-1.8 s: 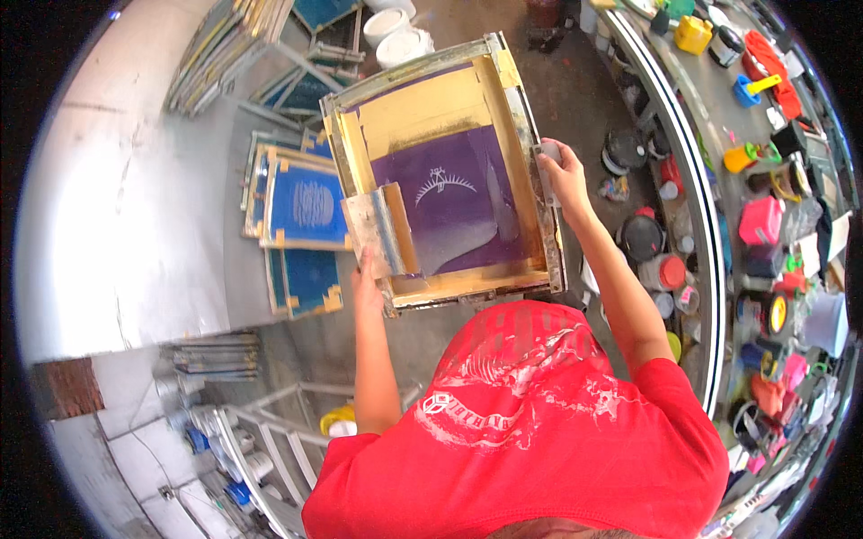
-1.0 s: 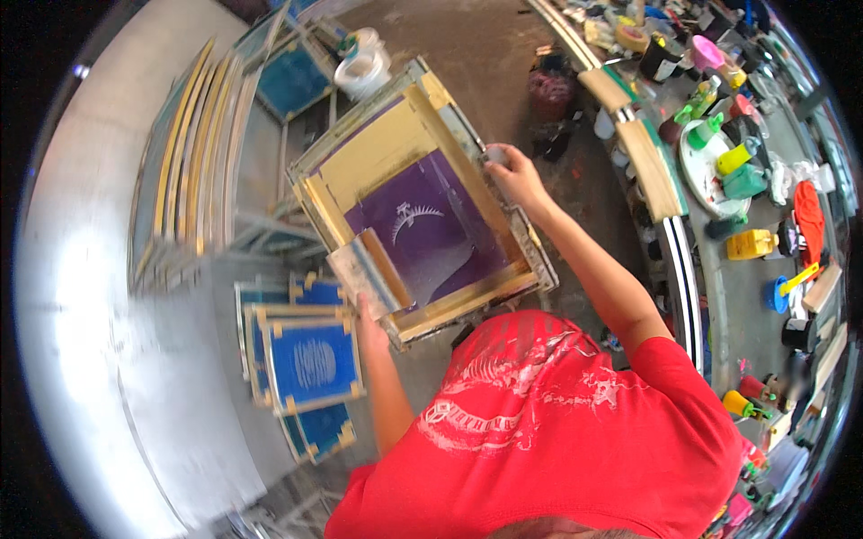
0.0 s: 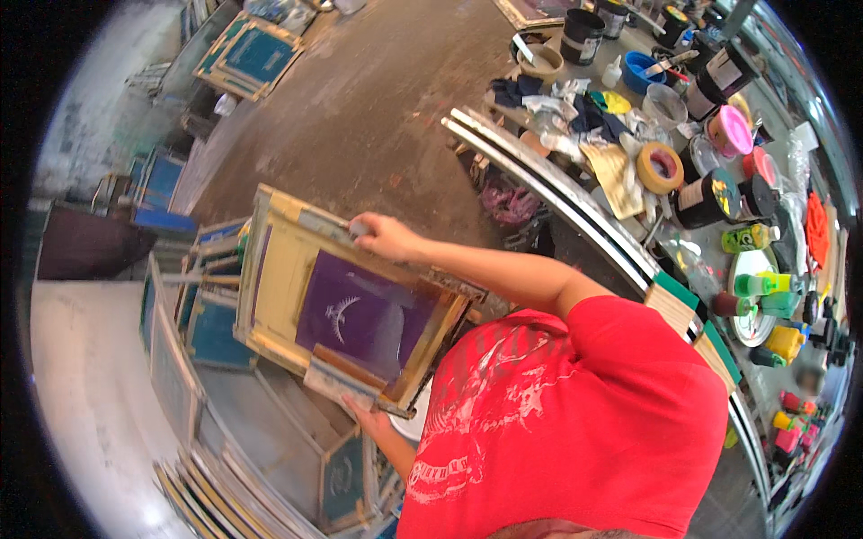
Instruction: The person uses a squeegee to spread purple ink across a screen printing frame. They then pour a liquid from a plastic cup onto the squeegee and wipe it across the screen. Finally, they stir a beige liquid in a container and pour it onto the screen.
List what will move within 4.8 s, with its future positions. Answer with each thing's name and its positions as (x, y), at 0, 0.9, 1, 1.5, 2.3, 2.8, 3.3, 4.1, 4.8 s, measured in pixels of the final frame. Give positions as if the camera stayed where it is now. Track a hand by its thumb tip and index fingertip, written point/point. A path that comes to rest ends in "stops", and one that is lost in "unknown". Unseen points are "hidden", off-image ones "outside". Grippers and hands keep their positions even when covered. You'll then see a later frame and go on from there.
screen printing frame with purple mesh and yellow tape: (353, 305) (351, 95) (363, 83) (418, 69) (432, 78) (442, 81) stops
wooden squeegee with yellow blade: (344, 379) (300, 124) (313, 105) (390, 51) (411, 55) (420, 70) (415, 36) (447, 44) (400, 75)
left hand: (348, 396)/(347, 389) (284, 127)/(291, 135) (295, 105)/(302, 112) (378, 44)/(381, 54) (402, 48)/(405, 58) (408, 62)/(411, 71) (401, 36)/(409, 42) (431, 51)/(436, 46) (381, 73)/(394, 67)
right hand: (358, 240)/(353, 223) (396, 74)/(408, 70) (409, 68)/(423, 67) (448, 103)/(461, 113) (462, 128)/(471, 134) (474, 127)/(476, 130) (414, 127)/(429, 132) (385, 138)/(404, 145) (385, 137)/(406, 144)

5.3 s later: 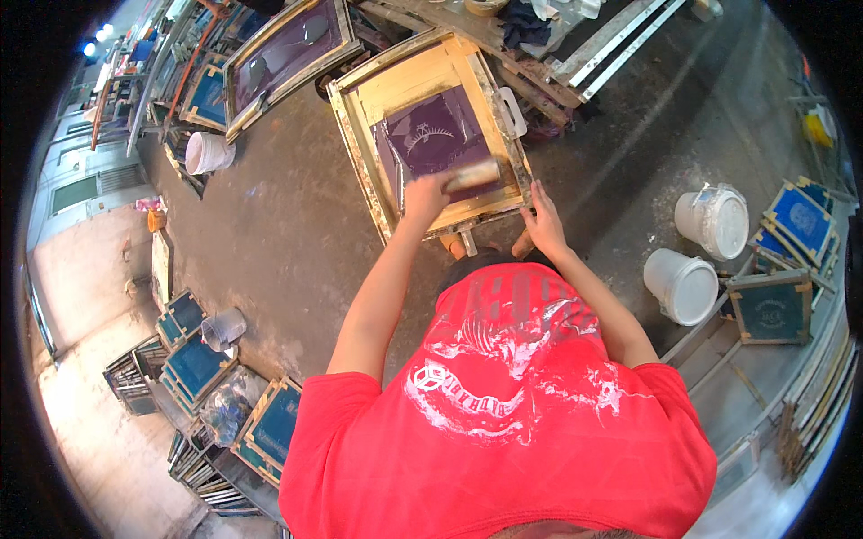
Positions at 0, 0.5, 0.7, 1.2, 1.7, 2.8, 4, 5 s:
wooden squeegee with yellow blade: (465, 177) (463, 236) (402, 194) (417, 199) (464, 209) (441, 106) (447, 225) (442, 166)
left hand: (447, 195)/(455, 176) (444, 255)/(450, 231) (405, 224)/(395, 207) (414, 225)/(407, 205) (448, 236)/(456, 207) (412, 113)/(426, 103) (429, 246)/(433, 223) (425, 192)/(429, 167)
right hand: (523, 210)/(535, 183) (528, 214)/(538, 184) (529, 213)/(536, 182) (531, 213)/(535, 183) (531, 215)/(535, 183) (530, 221)/(535, 185) stops

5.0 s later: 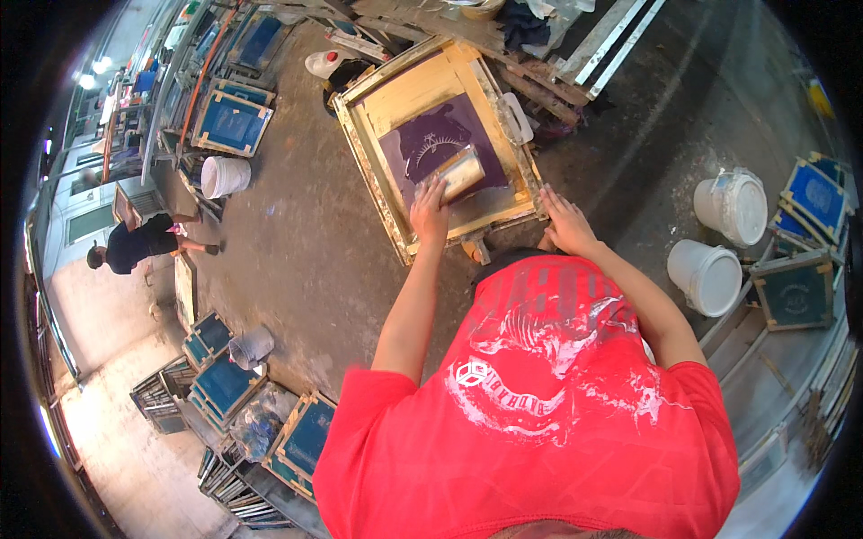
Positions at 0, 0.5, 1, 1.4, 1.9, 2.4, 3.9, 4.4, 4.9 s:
wooden squeegee with yellow blade: (454, 175) (467, 199) (449, 132) (471, 186) (477, 222) (420, 226) (374, 110) (394, 181) (386, 295)
left hand: (439, 202)/(441, 177) (450, 214)/(457, 195) (435, 160)/(435, 136) (453, 212)/(459, 189) (462, 245)/(468, 222) (412, 259)/(403, 241) (309, 108)/(319, 104) outside outside
right hand: (548, 230)/(544, 189) (545, 228)/(543, 186) (547, 227)/(541, 188) (545, 230)/(542, 189) (545, 231)/(541, 187) (556, 214)/(558, 173) (379, 125)/(397, 116) (381, 185)/(425, 179) (372, 309)/(404, 311)

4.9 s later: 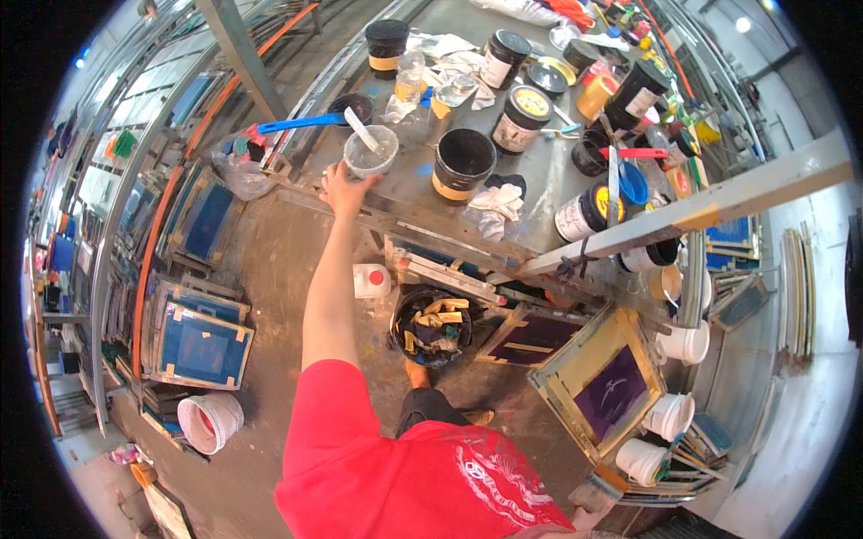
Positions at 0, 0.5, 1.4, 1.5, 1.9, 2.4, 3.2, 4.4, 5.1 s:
wooden squeegee with yellow blade: (597, 490) (629, 455) (689, 384) (694, 388) (683, 400) (610, 408) (606, 412) (607, 393) (698, 409)
clear plastic cup with a spatula in it: (369, 151) (409, 271) (651, 506) (651, 518) outside outside (658, 508) (628, 474) (666, 450)
left hand: (380, 178)/(347, 161) (411, 282)/(382, 253) (589, 510)/(557, 468) (591, 520)/(560, 483) outside/(542, 529) (623, 529)/(581, 530) (635, 488)/(605, 496) (612, 456)/(587, 459) (653, 422)/(631, 417)
right hand: (609, 501)/(611, 490) (640, 457)/(633, 449) (699, 394)/(694, 382) (703, 398)/(697, 385) (687, 408)/(689, 396) (619, 408)/(613, 407) (610, 411)/(603, 415) (610, 390)/(601, 387) (705, 410)/(715, 399)

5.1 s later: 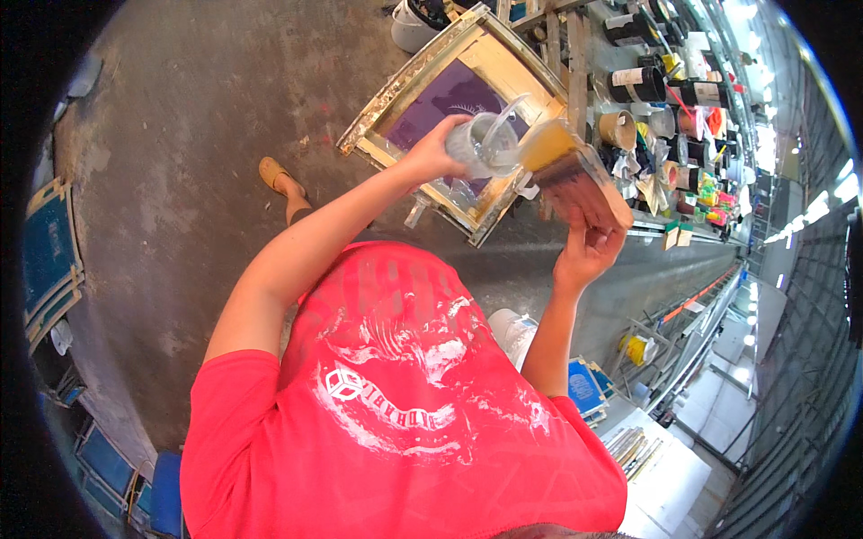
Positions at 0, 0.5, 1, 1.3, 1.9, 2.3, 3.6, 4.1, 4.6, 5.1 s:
wooden squeegee with yellow blade: (576, 178) (631, 181) (627, 172) (619, 166) (641, 172) (631, 171) (507, 140) (458, 162) (456, 165) (564, 154)
clear plastic cup with a spatula in it: (484, 146) (540, 109) (548, 98) (533, 88) (505, 100) (510, 83) (478, 32) (411, 91) (368, 150) (450, 158)
left hand: (471, 177)/(472, 124) (543, 146)/(530, 84) (549, 145)/(536, 67) (530, 145)/(512, 55) (497, 144)/(474, 72) (505, 130)/(480, 56) (489, 97)/(439, 12) (413, 158)/(390, 64) (366, 185)/(353, 132) (436, 182)/(441, 135)
right hand: (572, 209)/(608, 200) (610, 207)/(643, 208) (609, 198)/(631, 189) (604, 189)/(624, 178) (640, 206)/(670, 196) (625, 210)/(665, 200) (524, 157)/(533, 144) (462, 154)/(466, 138) (465, 155)/(459, 145) (577, 185)/(599, 165)

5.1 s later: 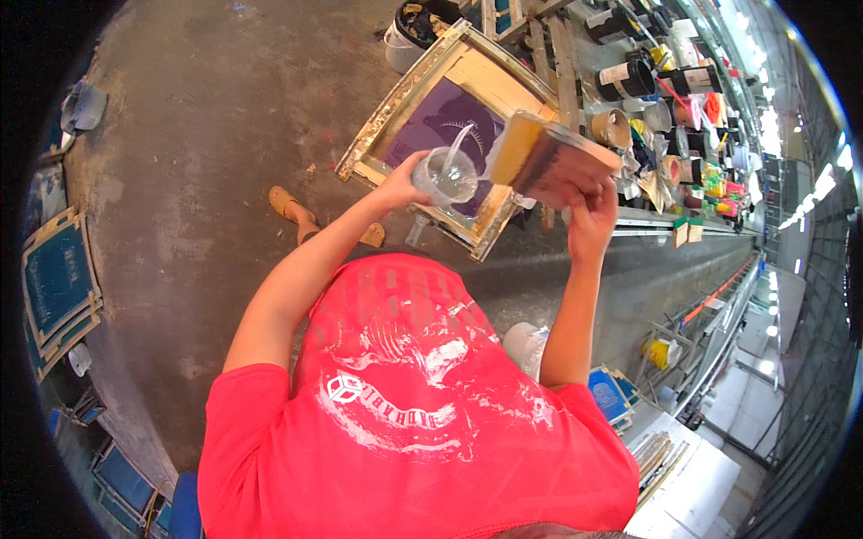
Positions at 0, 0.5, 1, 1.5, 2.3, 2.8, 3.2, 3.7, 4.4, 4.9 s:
wooden squeegee with yellow blade: (552, 160) (656, 175) (653, 159) (623, 144) (624, 144) (617, 148) (588, 145) (573, 159) (550, 175) (533, 161)
clear plastic cup with a spatula in it: (445, 177) (542, 100) (550, 80) (511, 63) (507, 113) (494, 98) (503, 76) (513, 50) (504, 96) (442, 68)
left hand: (433, 200)/(435, 154) (542, 137)/(530, 72) (563, 131)/(542, 46) (518, 125)/(487, 27) (497, 151)/(483, 84) (492, 142)/(465, 69) (504, 127)/(470, 46) (513, 104)/(470, 24) (505, 140)/(481, 72) (453, 118)/(406, 49)
right hand: (568, 189)/(589, 167) (635, 208)/(684, 208) (635, 191)/(662, 187) (627, 176)/(645, 164) (630, 186)/(666, 172) (622, 189)/(657, 173) (591, 185)/(620, 167) (587, 181)/(600, 167) (575, 185)/(552, 167) (544, 171)/(545, 160)

